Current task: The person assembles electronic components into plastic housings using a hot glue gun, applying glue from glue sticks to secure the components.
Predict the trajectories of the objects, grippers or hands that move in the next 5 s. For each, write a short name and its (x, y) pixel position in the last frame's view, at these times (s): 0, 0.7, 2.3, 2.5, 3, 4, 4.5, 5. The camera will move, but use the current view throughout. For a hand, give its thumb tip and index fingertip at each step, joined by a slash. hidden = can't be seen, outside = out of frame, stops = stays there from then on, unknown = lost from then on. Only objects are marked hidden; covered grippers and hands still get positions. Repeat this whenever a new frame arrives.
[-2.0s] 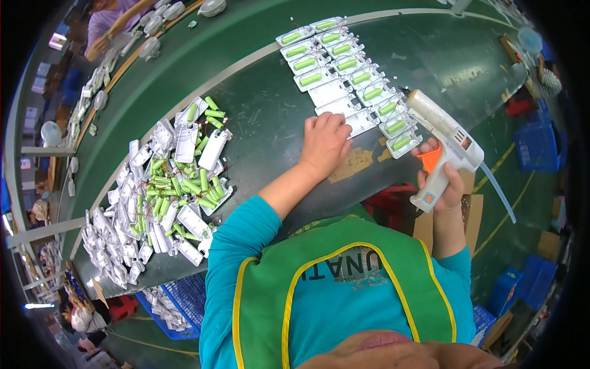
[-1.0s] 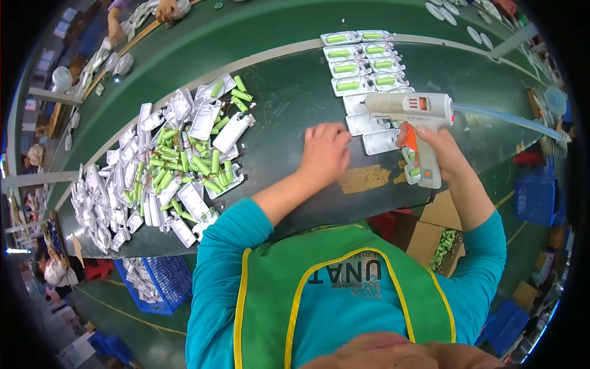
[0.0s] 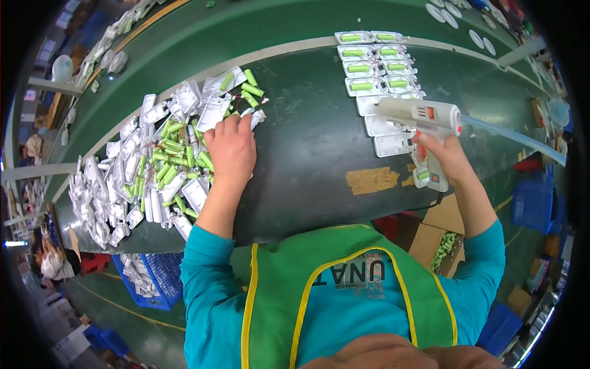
hot glue gun: (431, 120) (451, 125) (446, 127) (438, 126) (436, 129) (441, 148) stops
white plastic housing: (249, 123) (349, 174) (389, 168) stops
green battery with wires: hidden (293, 157) (377, 103) stops
green battery with wires: hidden hidden hidden hidden hidden (300, 93) (306, 122) (296, 129)
left hand: (251, 136)/(249, 116) (341, 169)/(352, 159) (371, 106)/(369, 105) (372, 105)/(371, 104) (370, 104)/(369, 104) (293, 101)/(291, 93) (314, 129)/(312, 117) (299, 139)/(299, 130)
right hand: (422, 137)/(418, 137) (450, 149)/(430, 125) (443, 141)/(428, 136) (434, 141)/(422, 137) (430, 147)/(422, 140) (436, 166)/(424, 157) (429, 168)/(423, 163) (436, 171)/(425, 160)

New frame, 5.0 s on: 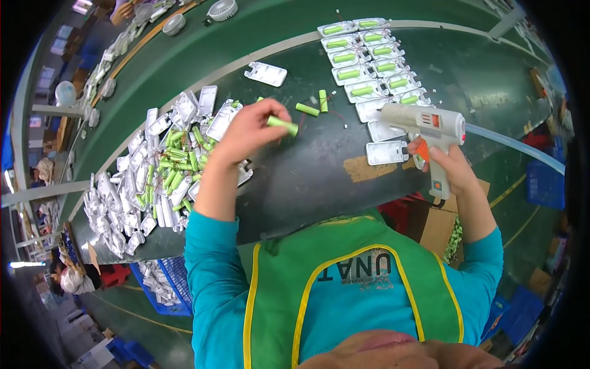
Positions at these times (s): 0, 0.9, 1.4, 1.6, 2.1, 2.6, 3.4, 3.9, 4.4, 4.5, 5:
hot glue gun: (433, 126) (439, 129) (439, 129) (444, 129) (443, 142) (438, 150) (448, 151) (449, 154) (446, 173) (438, 177) (442, 180)
green battery with wires: (282, 125) (376, 107) (376, 106) (372, 108) stops
green battery with wires: (323, 101) (323, 101) (323, 101) (316, 95) (298, 83) (333, 104) (386, 126) stops
green battery with wires: (307, 110) (307, 110) (307, 110) (307, 110) (307, 110) (307, 110) (307, 110) (307, 110) (301, 100) (305, 101) (381, 159)
left hand: (286, 134)/(286, 124) (371, 111)/(368, 108) (370, 109)/(369, 103) (336, 92)/(342, 84) (297, 89)/(292, 83) (333, 111)/(324, 102) (381, 133)/(379, 129) (380, 130)/(378, 125) (295, 105)/(292, 98) (302, 108)/(298, 100) (371, 161)/(372, 153)
right hand: (430, 148)/(419, 138) (434, 148)/(423, 139) (431, 148)/(426, 143) (436, 150)/(427, 143) (440, 164)/(427, 153) (429, 173)/(425, 163) (444, 170)/(432, 159) (441, 175)/(433, 166) (443, 196)/(431, 181) (435, 200)/(425, 186) (432, 202)/(429, 189)

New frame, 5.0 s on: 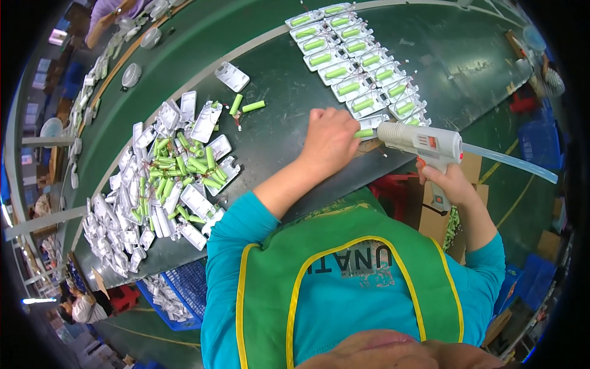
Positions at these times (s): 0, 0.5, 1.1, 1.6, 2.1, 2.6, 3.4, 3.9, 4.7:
hot glue gun: (431, 147) (437, 145) (435, 150) (461, 136) (456, 139) (457, 138) (447, 131) (446, 135) (439, 136)
green battery with wires: (364, 133) (371, 128) (370, 127) (368, 127) (377, 119) stops
white plastic housing: (231, 77) (231, 77) (231, 77) (231, 77) (231, 77) (229, 79) (319, 113) stops
white plastic housing: hidden hidden hidden hidden hidden hidden (195, 106) (239, 83) (232, 95)
left hand: (356, 140)/(355, 131) (365, 133)/(361, 129) (363, 133)/(359, 128) (356, 146)/(355, 139) (366, 138)/(364, 129) (248, 95)/(236, 83) (198, 88)/(170, 83) (242, 93)/(246, 78) (324, 167)/(348, 151)
right hand: (424, 170)/(420, 159) (435, 167)/(423, 155) (428, 171)/(422, 160) (458, 156)/(439, 147) (460, 161)/(440, 145) (459, 158)/(444, 140) (449, 155)/(435, 136) (446, 159)/(431, 138) (440, 157)/(425, 140)

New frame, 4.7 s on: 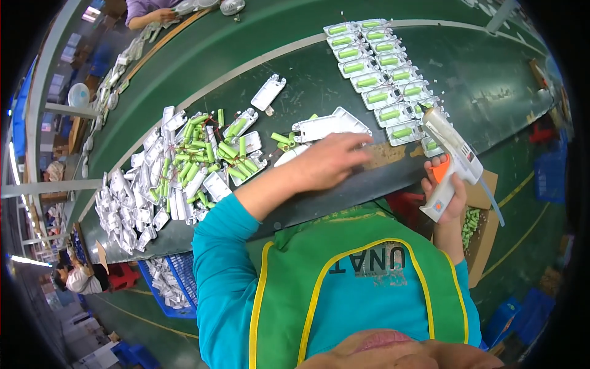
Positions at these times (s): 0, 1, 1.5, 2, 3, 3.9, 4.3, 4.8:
hot glue gun: (458, 155) (460, 158) (460, 162) (460, 161) (460, 159) (456, 158) (456, 152) (450, 143)
white plastic housing: (318, 128) (354, 177) (356, 169) (356, 169) (356, 169) (356, 169) (378, 178) (359, 172)
white plastic housing: hidden hidden (318, 148) (345, 160) (338, 167) (338, 167) (372, 156) (363, 152)
white plastic housing: hidden hidden hidden hidden (328, 148) (368, 139) (356, 135) (356, 135)
left hand: (348, 171)/(372, 159) (346, 167)/(364, 163) (307, 150)/(319, 142) (337, 160)/(354, 162) (326, 169)/(320, 152) (360, 155)/(357, 138) (372, 196)/(375, 176) (367, 183)/(370, 164)

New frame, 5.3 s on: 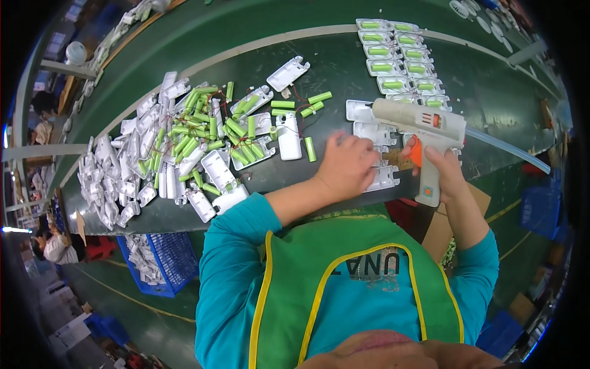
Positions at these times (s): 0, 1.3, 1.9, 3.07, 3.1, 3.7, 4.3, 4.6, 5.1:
hot glue gun: (431, 125) (430, 141) (428, 130) (434, 138) (436, 138) (423, 156) (439, 158) stops
green battery with wires: (320, 97) (359, 110) (361, 109) stops
green battery with wires: (312, 109) (312, 109) (312, 109) hidden hidden (276, 66) (373, 134) stops
left hand: (367, 164)/(372, 154) (362, 114)/(363, 107) (358, 113)/(359, 107) (336, 110)/(341, 101) (331, 112)/(335, 102) (287, 72)/(280, 64) (369, 139)/(370, 132) stops
right hand: (428, 147)/(414, 137) (425, 161)/(414, 150) (421, 148)/(411, 141) (426, 160)/(418, 153) (428, 160)/(419, 153) (417, 179)/(408, 168) (432, 181)/(423, 169) (436, 183)/(424, 168) (430, 180)/(421, 172)

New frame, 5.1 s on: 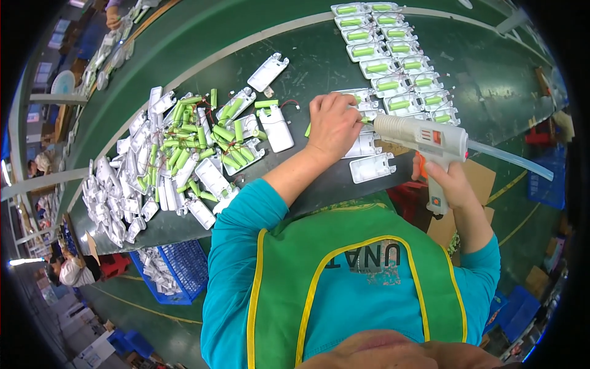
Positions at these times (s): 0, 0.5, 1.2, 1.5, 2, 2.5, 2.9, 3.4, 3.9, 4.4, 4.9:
hot glue gun: (432, 141) (443, 144) (423, 166) (424, 169) (426, 164) (426, 170) (440, 169) (439, 189) (431, 196) (430, 195) (439, 198)
green battery with wires: (308, 131) (324, 139) (344, 150) (354, 147) (357, 145) (356, 145) stops
green battery with wires: hidden hidden hidden hidden hidden hidden hidden (246, 56) (310, 168) (336, 170) (370, 165)
green battery with wires: (266, 103) (266, 103) (266, 103) (266, 103) (266, 103) (266, 103) (277, 106) (271, 82) (277, 81) stops
left hand: (358, 126)/(358, 121) (314, 130)/(315, 116) (343, 154)/(344, 144) (353, 152)/(355, 141) (348, 150)/(345, 145) (348, 149)/(345, 143) (269, 102)/(275, 97) (248, 64)/(243, 53) (306, 170)/(308, 160) (333, 176)/(335, 166) (365, 171)/(367, 164)
right hand: (426, 164)/(418, 156) (440, 171)/(423, 150) (412, 193)/(409, 177) (420, 196)/(410, 181) (420, 188)/(409, 176) (418, 194)/(411, 184) (435, 199)/(421, 173) (434, 216)/(422, 191) (426, 223)/(414, 199) (417, 220)/(416, 197) (431, 225)/(422, 202)

